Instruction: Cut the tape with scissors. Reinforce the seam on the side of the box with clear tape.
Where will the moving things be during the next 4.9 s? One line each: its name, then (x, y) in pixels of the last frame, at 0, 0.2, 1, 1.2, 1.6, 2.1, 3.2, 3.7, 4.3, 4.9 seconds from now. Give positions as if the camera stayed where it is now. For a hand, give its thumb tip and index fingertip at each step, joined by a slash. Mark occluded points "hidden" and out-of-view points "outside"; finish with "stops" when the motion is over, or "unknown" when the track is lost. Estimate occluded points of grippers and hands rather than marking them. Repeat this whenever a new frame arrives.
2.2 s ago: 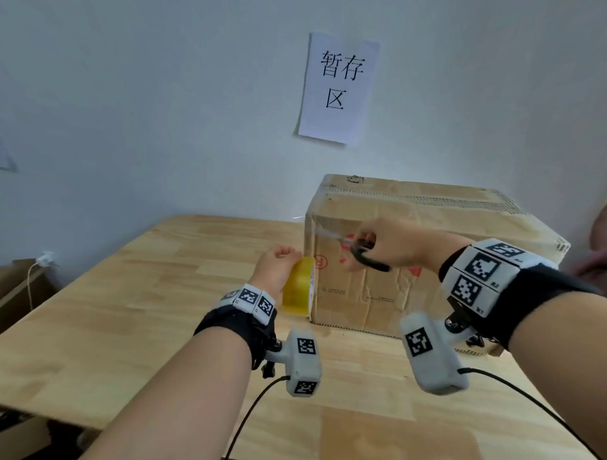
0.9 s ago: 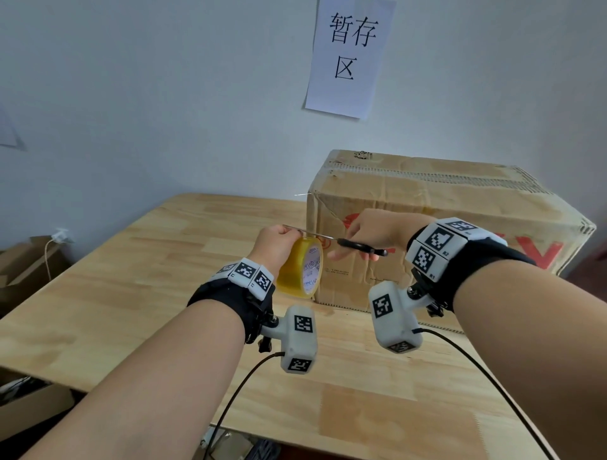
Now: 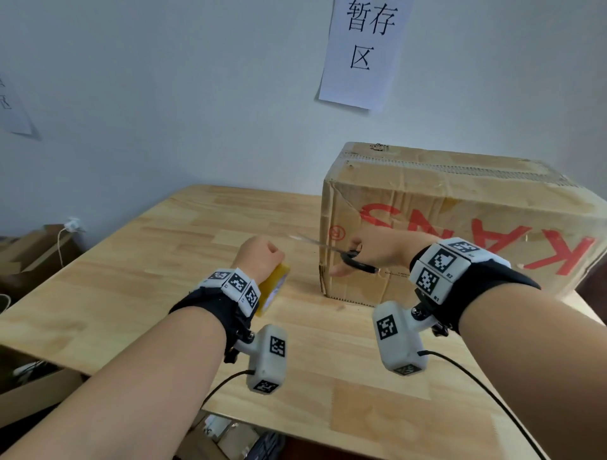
brown cardboard box with red lettering: (460, 228) (460, 228) (460, 228) (460, 228) (480, 235) (497, 247) (492, 242) (477, 234) (378, 222) (397, 224)
yellowish roll of clear tape: (270, 287) (248, 300) (223, 309) (217, 311) stops
black-handled scissors: (340, 253) (319, 287) (270, 326) stops
left hand: (279, 255)/(274, 264) (251, 275)/(252, 285) (284, 238)/(274, 235) (334, 227)/(302, 213) (372, 243)/(350, 232) (387, 225)/(379, 230) (340, 236)/(332, 223) (329, 234)/(325, 212) (370, 209)/(375, 170) (351, 211)/(337, 170)
right hand: (325, 270)/(355, 268) (300, 304)/(332, 299) (311, 245)/(306, 237) (366, 226)/(371, 192) (398, 229)/(406, 187) (415, 227)/(398, 184) (351, 234)/(398, 197) (378, 243)/(405, 197) (400, 233)/(413, 195) (450, 218)/(451, 187)

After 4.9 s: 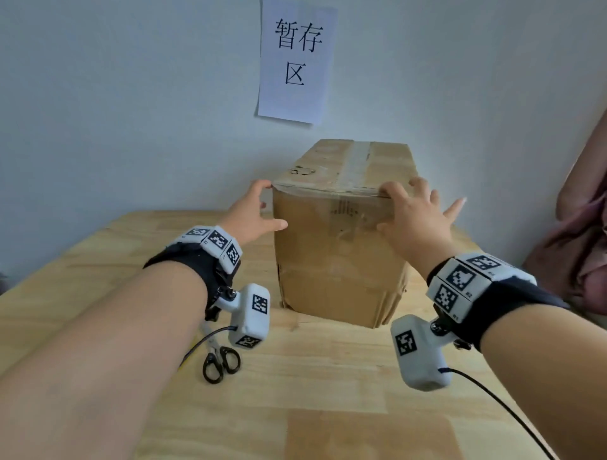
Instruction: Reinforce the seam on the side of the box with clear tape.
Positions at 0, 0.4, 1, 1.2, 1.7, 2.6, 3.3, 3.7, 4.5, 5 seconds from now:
brown cardboard box with red lettering: (343, 232) (372, 241) (372, 259) (372, 260) (369, 259) (368, 258) (341, 257) (333, 257) stops
left hand: (288, 225)/(271, 184) (320, 222)/(309, 196) (307, 233)/(304, 212) (296, 235)/(302, 209) (292, 218)/(307, 214) (312, 224)/(309, 211) (301, 220)/(291, 204) (317, 219)/(290, 207) (349, 232)/(326, 205) (373, 230)/(340, 208)
right hand: (384, 223)/(381, 192) (358, 221)/(364, 195) (356, 237)/(363, 213) (333, 230)/(329, 199) (328, 237)/(323, 232) (325, 251)/(330, 207) (332, 248)/(344, 216) (343, 239)/(345, 198) (360, 238)/(355, 202) (386, 244)/(388, 209)

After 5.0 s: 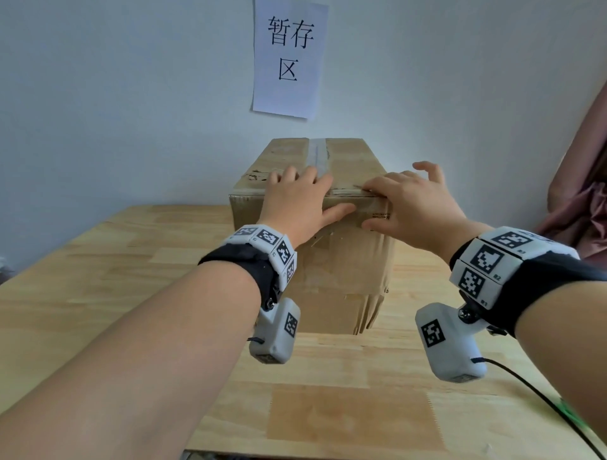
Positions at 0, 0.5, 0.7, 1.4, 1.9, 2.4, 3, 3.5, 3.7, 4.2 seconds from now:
left hand: (351, 209)/(322, 191) (374, 202)/(353, 188) (375, 212)/(350, 192) (396, 203)/(375, 187) (398, 208)/(376, 183) (400, 209)/(376, 184) (372, 206)/(361, 188) (368, 204)/(356, 185) (344, 207)/(332, 185) (275, 201)/(237, 165)
right hand: (363, 222)/(366, 190) (372, 220)/(381, 181) (382, 225)/(397, 176) (415, 220)/(417, 224) (417, 227)/(420, 233) (410, 234)/(408, 234) (383, 207)/(372, 186) (367, 221)/(369, 192) (372, 202)/(369, 188) (347, 202)/(366, 193)

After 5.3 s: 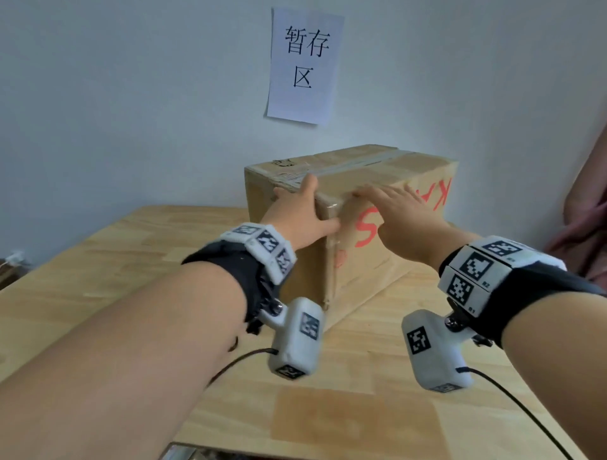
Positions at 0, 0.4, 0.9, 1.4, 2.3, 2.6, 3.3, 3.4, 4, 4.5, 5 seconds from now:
brown cardboard box with red lettering: (349, 228) (373, 231) (336, 227) (327, 228) (326, 233) (361, 243) (354, 239) (349, 234) stops
yellowish roll of clear tape: (188, 312) (188, 312) hidden hidden hidden hidden hidden hidden (161, 326) (156, 307) (183, 279)
left hand: (342, 222)/(317, 191) (263, 197)/(272, 170) (331, 216)/(326, 183) (330, 211)/(327, 175) (353, 229)/(335, 196) (306, 223)/(312, 187) (286, 218)/(286, 183) (274, 235)/(274, 198) (196, 324)/(177, 304) (182, 312)/(186, 293) (198, 280)/(200, 267)
right hand: (391, 220)/(358, 184) (377, 204)/(374, 175) (355, 200)/(348, 190) (411, 215)/(414, 184) (362, 207)/(356, 183) (346, 205)/(347, 182) (322, 228)/(310, 195) (299, 254)/(278, 231) (218, 300)/(209, 294) (208, 300)/(206, 288) (202, 281)/(207, 265)

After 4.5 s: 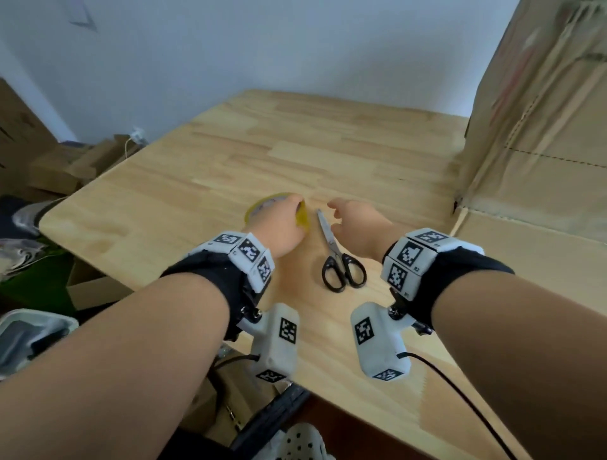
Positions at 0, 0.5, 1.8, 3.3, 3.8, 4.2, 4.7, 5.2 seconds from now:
yellowish roll of clear tape: (277, 215) (330, 184) outside outside outside outside outside outside
left hand: (299, 226)/(303, 202) (335, 189)/(338, 170) outside outside outside outside outside outside
right hand: (332, 218)/(328, 201) (338, 192)/(342, 169) outside outside outside unknown

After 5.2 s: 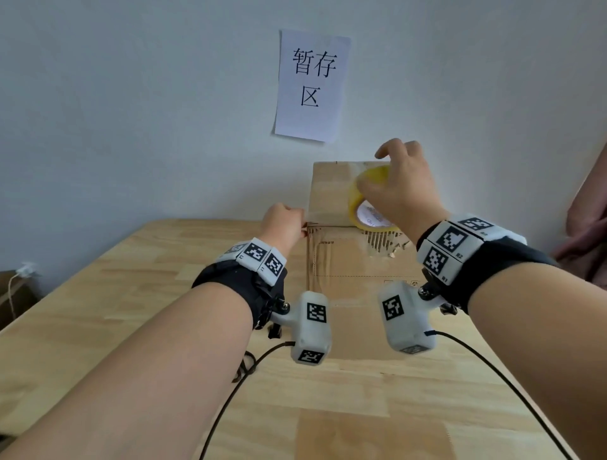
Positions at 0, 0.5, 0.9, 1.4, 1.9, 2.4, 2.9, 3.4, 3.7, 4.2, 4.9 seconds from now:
yellowish roll of clear tape: (378, 200) (372, 197) (384, 190) (390, 191) (386, 190) (378, 195) (381, 194) (381, 193) (380, 193) (381, 193) (386, 195)
left hand: (298, 212)/(302, 218) (274, 210)/(278, 214) (292, 203)/(285, 222) (298, 215)/(289, 233) (300, 222)/(292, 235) (311, 238)/(307, 247) (309, 242)/(307, 255) (306, 230)/(317, 235) (306, 252)/(309, 269) (313, 234)/(320, 213) (318, 228)/(321, 215)
right hand: (362, 173)/(377, 156) (342, 193)/(373, 171) (355, 206)/(372, 171) (357, 210)/(366, 178) (355, 209)/(360, 179) (350, 193)/(372, 162) (352, 192)/(377, 163) (348, 192)/(378, 164) (348, 192)/(379, 165) (348, 193)/(379, 164) (357, 184)/(387, 163)

